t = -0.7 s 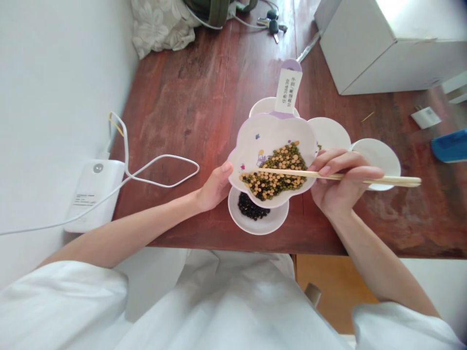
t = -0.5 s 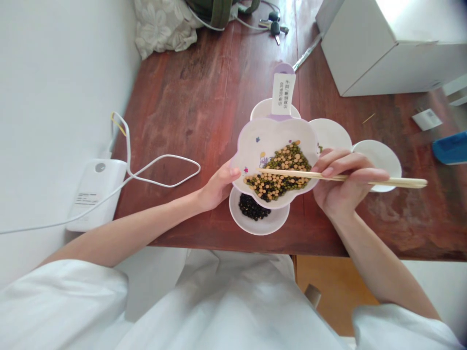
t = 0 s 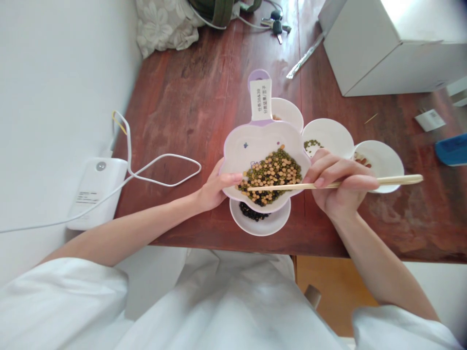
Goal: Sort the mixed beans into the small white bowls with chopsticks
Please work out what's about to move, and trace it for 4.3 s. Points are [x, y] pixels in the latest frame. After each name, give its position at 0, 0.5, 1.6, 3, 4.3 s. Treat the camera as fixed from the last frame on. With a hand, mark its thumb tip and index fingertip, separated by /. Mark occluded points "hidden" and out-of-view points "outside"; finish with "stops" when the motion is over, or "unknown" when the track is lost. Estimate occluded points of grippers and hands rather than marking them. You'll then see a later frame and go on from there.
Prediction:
pair of wooden chopsticks: [334, 185] [352, 195] [354, 192] [343, 189] [336, 163]
left hand: [243, 176]/[257, 153] [239, 172]/[249, 154] [241, 171]/[248, 155] [241, 173]/[251, 154] [209, 137]/[256, 138]
right hand: [367, 182]/[313, 191] [365, 194]/[318, 200] [351, 192]/[314, 198] [358, 192]/[321, 201] [364, 143]/[308, 171]

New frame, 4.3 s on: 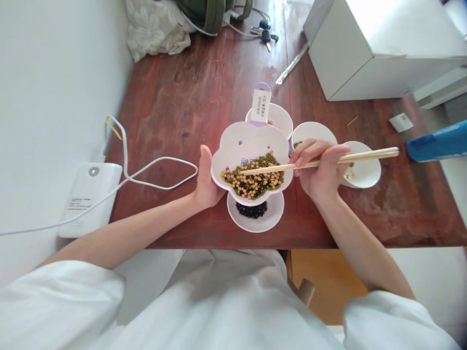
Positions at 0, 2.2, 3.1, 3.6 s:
pair of wooden chopsticks: [321, 162] [332, 230] [340, 201] [345, 183]
left hand: [207, 140]/[250, 141] [221, 154]/[249, 150] [225, 154]/[242, 148] [224, 153]/[243, 154]
right hand: [343, 145]/[298, 170] [331, 256]/[308, 226] unknown

